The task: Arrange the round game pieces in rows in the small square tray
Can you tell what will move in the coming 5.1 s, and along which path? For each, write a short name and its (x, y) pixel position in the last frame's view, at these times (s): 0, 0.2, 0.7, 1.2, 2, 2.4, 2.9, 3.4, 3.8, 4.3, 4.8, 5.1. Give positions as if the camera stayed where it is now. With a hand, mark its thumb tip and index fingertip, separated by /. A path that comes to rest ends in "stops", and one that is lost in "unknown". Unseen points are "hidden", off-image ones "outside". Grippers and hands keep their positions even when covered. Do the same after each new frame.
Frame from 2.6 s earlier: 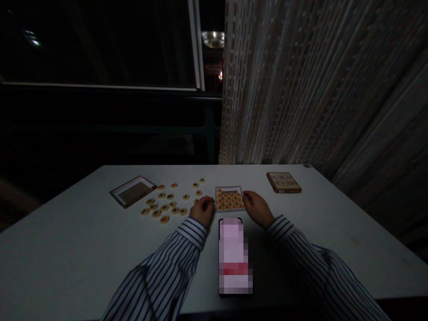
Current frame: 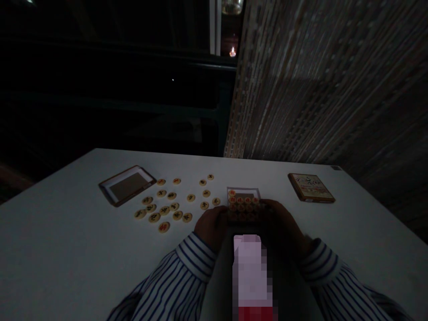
round wooden game piece with red character: (177, 181) (177, 181) (177, 181) (177, 181) (176, 183) (176, 182) (173, 174) (177, 174) (189, 179) (207, 187) (219, 188) (224, 189)
left hand: (225, 215)/(228, 209) (220, 209)/(222, 203) (181, 191)/(183, 188) (166, 184)/(168, 177) (175, 186)/(177, 183) (175, 184)/(176, 183) (172, 176)/(176, 173) (176, 178)/(182, 171) (191, 183)/(194, 176) (212, 194)/(210, 183) (225, 192)/(220, 184) (229, 192)/(224, 187)
right hand: (265, 210)/(260, 201) (267, 208)/(263, 199) (266, 198)/(262, 192) (211, 177)/(207, 176) (183, 182)/(182, 183) (183, 183)/(180, 184) (184, 177)/(174, 174) (191, 179)/(177, 173) (204, 183)/(190, 178) (221, 189)/(208, 187) (232, 190)/(218, 187) (236, 192)/(223, 191)

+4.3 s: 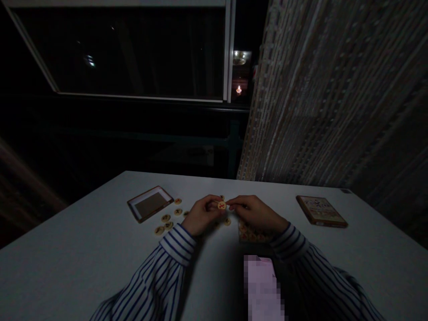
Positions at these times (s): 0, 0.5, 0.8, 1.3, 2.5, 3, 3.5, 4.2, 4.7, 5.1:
round wooden game piece with red character: (221, 205) (232, 206) (236, 207) (235, 210) (246, 204) (252, 206) (252, 210) (250, 212) stops
left hand: (226, 211)/(224, 202) (237, 210)/(232, 203) (241, 210)/(236, 206) (234, 210)/(232, 208) (236, 214)/(234, 213) (239, 219)/(239, 218) stops
right hand: (234, 207)/(222, 205) (243, 208)/(231, 205) (247, 210)/(235, 210) (241, 210)/(232, 210) (248, 208)/(243, 202) (253, 210)/(250, 207) (254, 213)/(251, 211) (254, 214)/(254, 212) stops

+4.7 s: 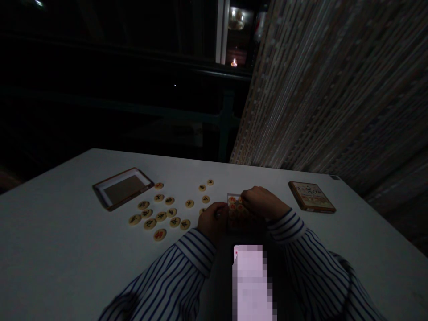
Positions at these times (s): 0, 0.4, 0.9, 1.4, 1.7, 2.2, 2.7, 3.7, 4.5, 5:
left hand: (228, 208)/(229, 208) (228, 208)/(229, 208) (228, 208)/(229, 208) (227, 208)/(229, 209) (227, 208)/(229, 209) (227, 208)/(229, 209) (227, 209)/(229, 209) (229, 214)/(230, 210) (231, 217)/(232, 211) (231, 218)/(232, 212)
right hand: (245, 200)/(247, 201) (245, 201)/(246, 202) (244, 202)/(245, 203) (245, 201)/(245, 202) (244, 202)/(245, 202) (245, 201)/(245, 202) (245, 202)/(245, 202) (257, 199)/(251, 193) (267, 216)/(259, 206) (267, 217)/(260, 206)

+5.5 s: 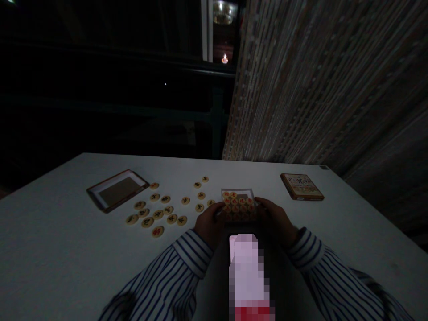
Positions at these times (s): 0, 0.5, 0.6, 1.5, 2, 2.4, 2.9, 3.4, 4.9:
round wooden game piece with red character: (154, 185) (154, 185) (154, 185) (151, 188) (156, 189) (156, 188) (155, 182) (153, 177) (197, 196)
left hand: (225, 211)/(226, 205) (210, 206)/(211, 199) (198, 203)/(200, 197) (149, 188)/(150, 186) (154, 190)/(154, 188) (154, 189)/(156, 187) (151, 184)/(154, 179) (151, 182)/(155, 177) (204, 201)/(198, 192)
right hand: (260, 208)/(253, 198) (261, 198)/(257, 192) (255, 195)/(250, 191) (179, 180)/(175, 181) (168, 185)/(166, 188) (169, 187)/(166, 189) (172, 185)/(166, 182) (171, 182)/(165, 178) (229, 183)/(220, 177)

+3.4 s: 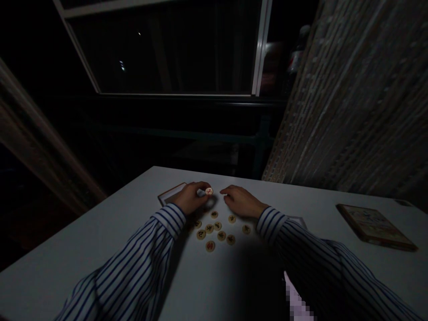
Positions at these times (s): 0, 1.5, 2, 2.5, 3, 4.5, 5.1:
round wooden game piece with red character: (209, 191) (252, 215) (264, 211) (274, 225) (273, 227) (276, 223) (272, 221)
left hand: (210, 195)/(212, 191) (264, 222)/(255, 211) (277, 218)/(265, 207) (287, 232)/(273, 222) (283, 230)/(273, 224) (276, 222)/(273, 220) (273, 221)/(267, 218)
right hand: (226, 197)/(219, 192) (286, 207)/(275, 199) (293, 210)/(281, 204) (294, 207)/(282, 201) (290, 214)/(278, 209) (283, 223)/(274, 219) (283, 223)/(274, 215)

